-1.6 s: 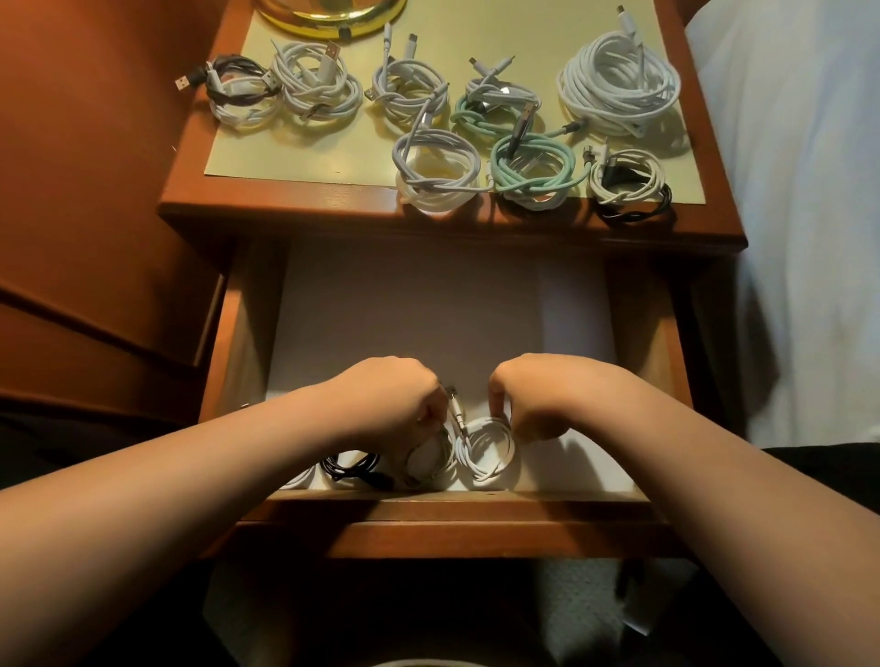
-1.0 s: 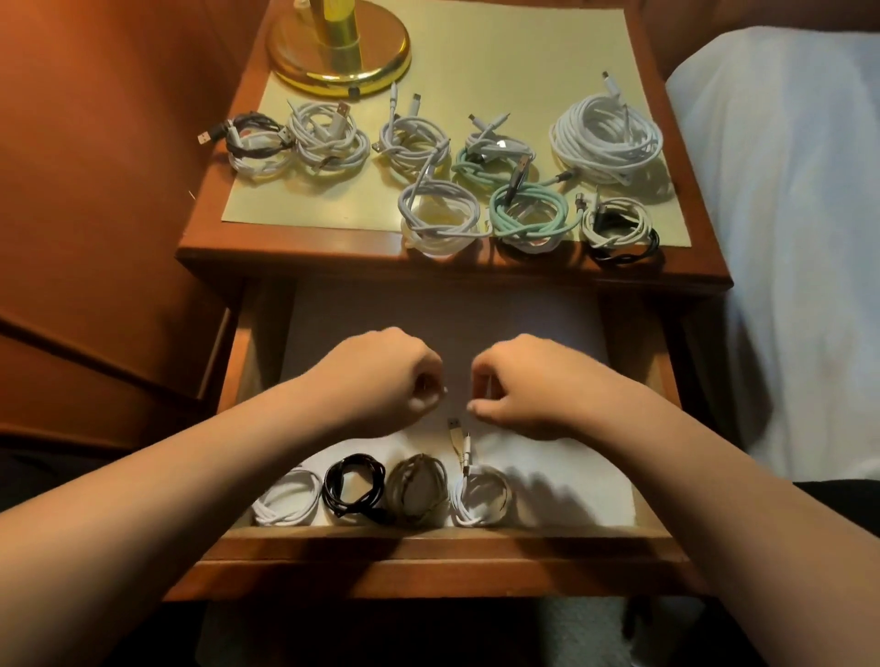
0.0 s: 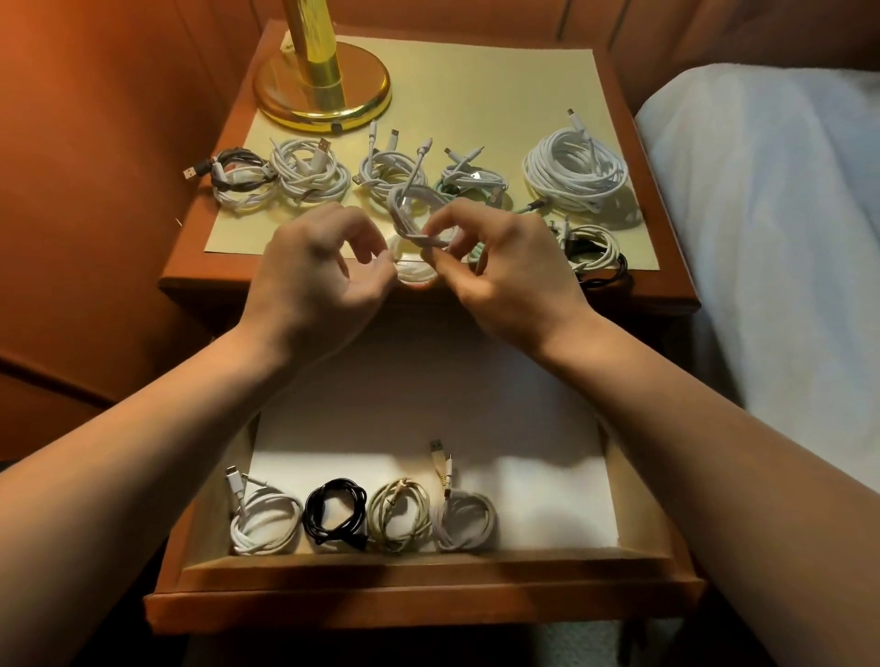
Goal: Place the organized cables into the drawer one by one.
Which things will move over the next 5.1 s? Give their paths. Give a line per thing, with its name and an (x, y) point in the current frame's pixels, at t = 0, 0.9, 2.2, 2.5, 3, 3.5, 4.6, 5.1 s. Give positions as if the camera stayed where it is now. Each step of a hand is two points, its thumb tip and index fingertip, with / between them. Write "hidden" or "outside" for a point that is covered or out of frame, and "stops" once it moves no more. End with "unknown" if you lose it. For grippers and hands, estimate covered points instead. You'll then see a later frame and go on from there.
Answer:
coiled pale gray cable: (419, 215) (513, 330) (581, 520) (580, 519) (585, 513) stops
coiled off-white cable: (415, 264) (428, 250) (533, 515) stops
coiled mint green cable: (502, 239) (502, 239) (502, 239) (502, 239) (502, 239) (491, 238) (495, 218) (371, 356)
small coiled white cable: (505, 266) (505, 266) (505, 266) (505, 266) (505, 266) hidden (458, 251) (324, 385)
left hand: (395, 243)/(379, 249) (419, 284)/(414, 276) (538, 535)/(547, 515) (539, 527)/(552, 517) (515, 407)/(528, 405) (468, 284)/(465, 277) (459, 270)/(452, 270) (318, 403)/(313, 397)
right hand: (431, 247)/(430, 233) (537, 371)/(525, 360) (582, 483)/(579, 474) (616, 502)/(610, 501) (527, 385)/(545, 387) (497, 262)/(492, 227) (502, 261)/(499, 232) (381, 397)/(371, 380)

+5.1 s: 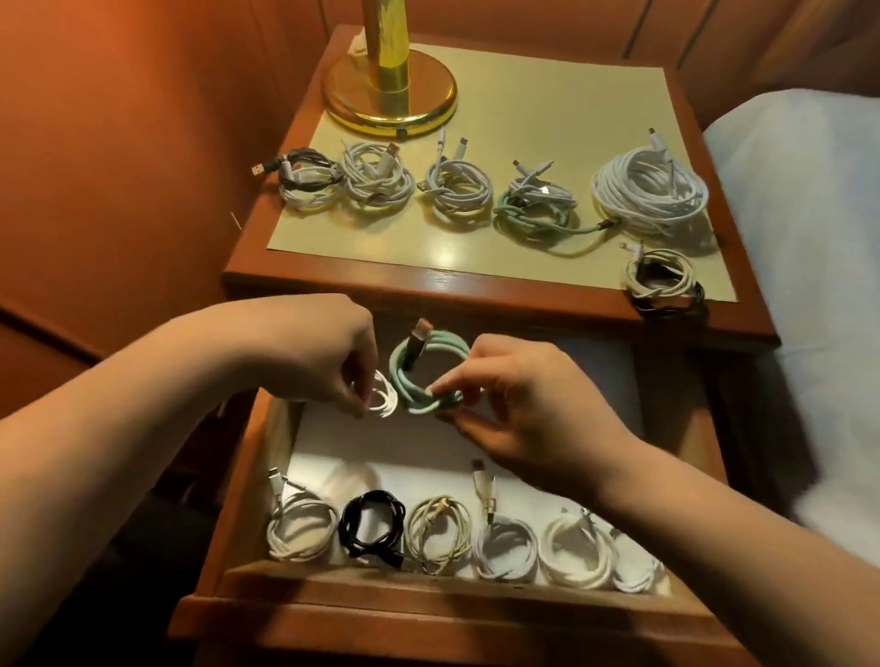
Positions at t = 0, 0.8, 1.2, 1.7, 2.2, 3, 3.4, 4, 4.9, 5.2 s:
coiled mint green cable: (429, 369) (393, 456) (383, 456) (377, 466) stops
small coiled white cable: (377, 395) (310, 458) stops
thin coiled cream cable: (659, 272) (659, 272) (659, 272) (659, 272) (659, 272) (662, 270) (685, 254) (619, 314) (507, 444) (502, 464)
coiled black cable: (667, 300) (667, 300) (667, 300) (667, 300) (667, 300) (667, 300) (672, 304) (609, 364) (471, 452) (466, 464)
left hand: (371, 413)/(366, 406) (348, 462)/(328, 444) (342, 426)/(334, 424) (357, 418)/(354, 417) (458, 378)/(455, 386) (643, 328)/(642, 292) (659, 343)/(674, 286) (592, 368)/(603, 370) (451, 462)/(440, 446) (451, 477)/(446, 464)
right hand: (441, 413)/(432, 395) (395, 468)/(409, 434) (406, 468)/(411, 442) (408, 459)/(403, 445) (478, 416)/(489, 403) (684, 285)/(669, 272) (699, 265)/(692, 252) (646, 330)/(634, 325) (538, 429)/(530, 434) (515, 465)/(517, 457)

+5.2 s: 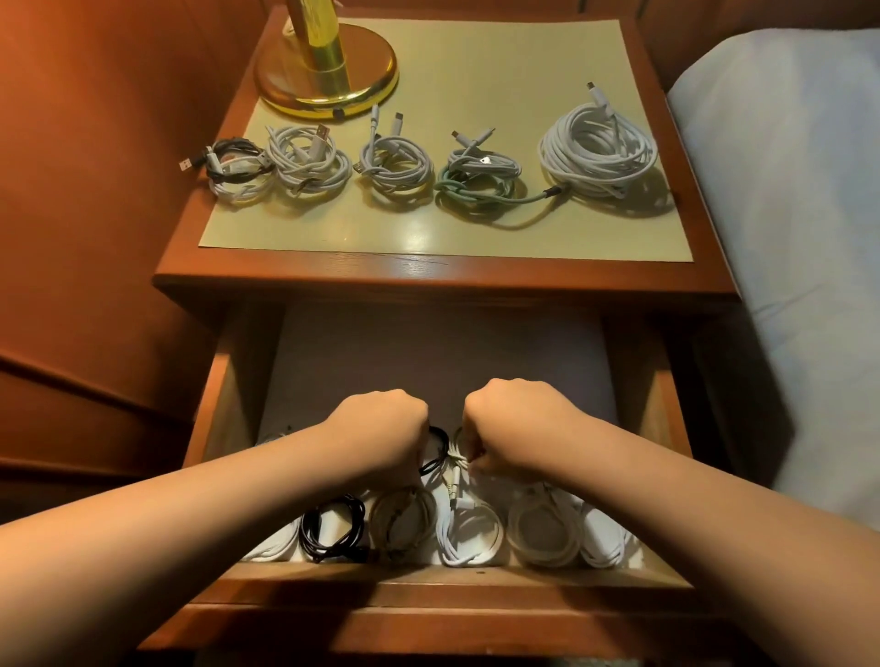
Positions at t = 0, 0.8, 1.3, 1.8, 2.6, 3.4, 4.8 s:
thin coiled cream cable: (465, 448) (474, 468) stops
coiled dark brown cable: (236, 160) (236, 160) (236, 160) (225, 155) (214, 105) (568, 360) (594, 459)
small coiled white cable: (242, 186) (242, 186) (242, 186) (221, 189) (247, 195) (502, 335) (533, 464)
left hand: (413, 466)/(409, 452) (390, 411)/(372, 399) (182, 223)/(165, 227) (165, 195)/(159, 199) (224, 203)/(214, 202) (498, 342)/(485, 337) (542, 445)/(556, 418)
right hand: (477, 448)/(480, 439) (421, 404)/(426, 401) (238, 218)/(240, 203) (231, 181)/(234, 164) (222, 166)/(220, 139) (566, 399)/(557, 386) (557, 416)/(559, 406)

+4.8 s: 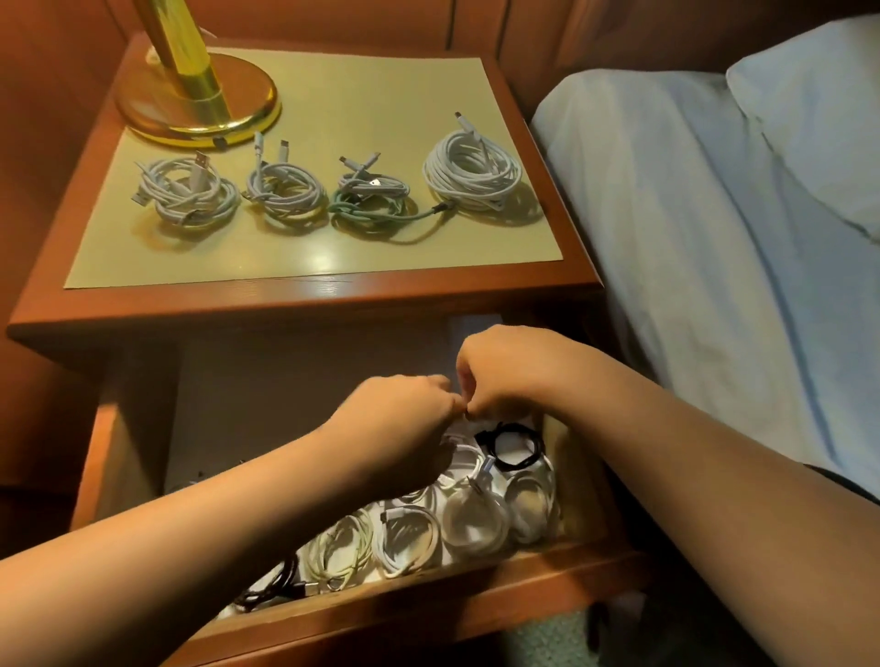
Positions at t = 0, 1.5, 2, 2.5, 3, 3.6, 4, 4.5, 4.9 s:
coiled ivory cable: (186, 184) (165, 148) (179, 136) (249, 287) (253, 468) (259, 562) stops
coiled white USB cable: (198, 209) (198, 209) (199, 224) (143, 254) (198, 481) (159, 601) (186, 592) (175, 582) (175, 582)
left hand: (460, 439)/(470, 412) (160, 246)/(145, 186) (178, 247)/(170, 234) (126, 287)/(107, 274) (159, 536)/(143, 525) (155, 614)/(138, 575) (165, 578)/(188, 532) (181, 510)/(196, 484) (265, 270)/(250, 264)
right hand: (470, 409)/(472, 400) (161, 168)/(161, 163) (167, 174)/(165, 157) (243, 337)/(236, 322) (241, 509)/(239, 500) (257, 595)/(258, 585) (254, 604)/(262, 577) (243, 485)/(270, 473) (279, 206)/(276, 180)

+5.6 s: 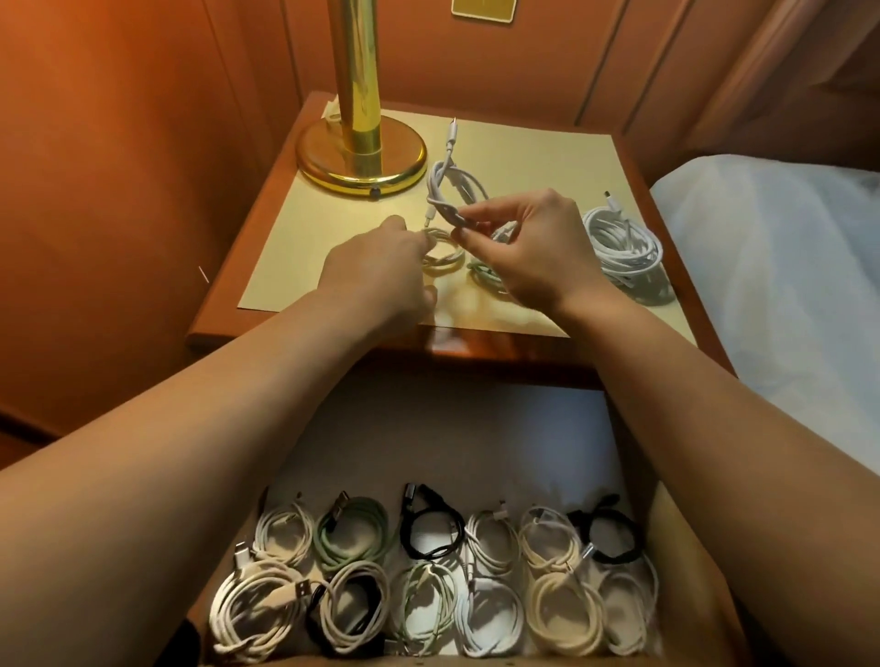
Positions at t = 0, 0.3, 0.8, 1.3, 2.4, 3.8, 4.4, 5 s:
coiled pale gray cable: (457, 193) (490, 240) (553, 444) (506, 619) (492, 612) stops
coiled cream cable: (440, 252) (439, 266) (431, 330) (432, 607) (420, 603) stops
coiled light gray cable: (509, 252) (509, 252) (509, 252) (509, 252) (509, 252) (524, 257) (541, 214) (614, 343)
coiled sage green cable: (487, 272) (487, 272) (487, 272) (487, 272) (487, 272) (487, 272) (505, 276) (523, 291)
left hand: (437, 275)/(434, 231) (439, 277)/(437, 270) (438, 369)/(431, 359) (415, 643)/(415, 610) (498, 531)/(465, 518) (501, 309)/(518, 252) (496, 294)/(504, 277) (505, 326)/(513, 302)
right hand: (457, 229)/(458, 208) (496, 284)/(492, 260) (564, 497)/(549, 469) (545, 645)/(536, 619) (513, 590)/(505, 555) (534, 269)/(526, 260) (549, 255)/(541, 237) (627, 390)/(612, 363)

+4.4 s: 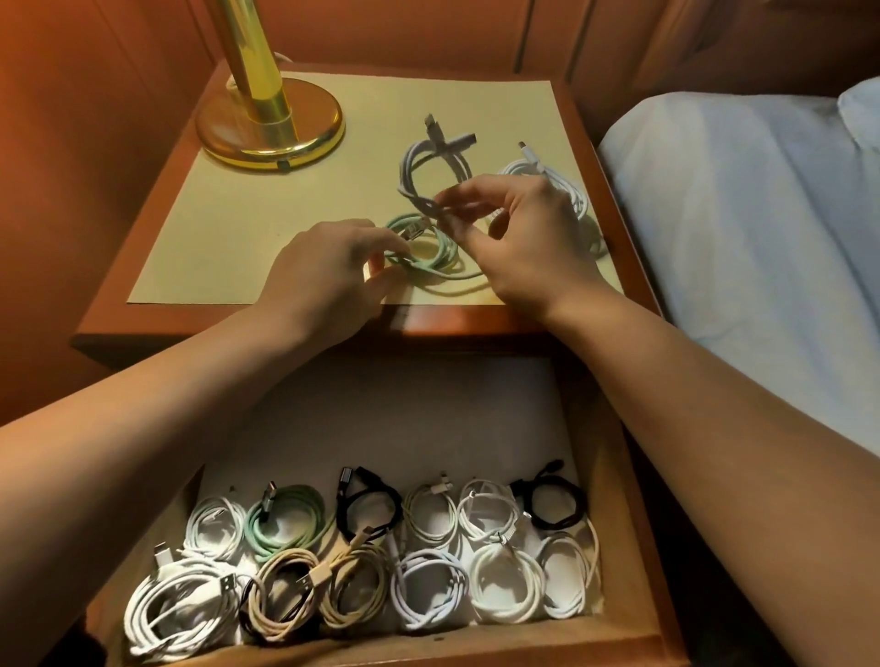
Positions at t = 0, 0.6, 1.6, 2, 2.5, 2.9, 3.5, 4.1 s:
coiled light gray cable: (436, 172) (497, 314) (564, 589) (555, 584) (563, 580) stops
coiled sage green cable: (419, 243) (420, 260) (505, 566) (502, 576) (493, 569) stops
large coil of white cable: (546, 187) (546, 187) (546, 187) (546, 187) (546, 187) (546, 187) (520, 205) (423, 304)
left hand: (405, 264)/(415, 245) (397, 298)/(404, 271) (461, 569)/(479, 563) (497, 566)/(495, 542) (313, 310)/(294, 261) (335, 291)/(318, 245) stops
right hand: (450, 217)/(442, 197) (517, 357)/(501, 329) (599, 541)/(586, 540) (591, 531)/(573, 521) (528, 394)/(543, 378) (517, 266)/(547, 183) (524, 233)/(538, 213) (466, 348)/(439, 315)

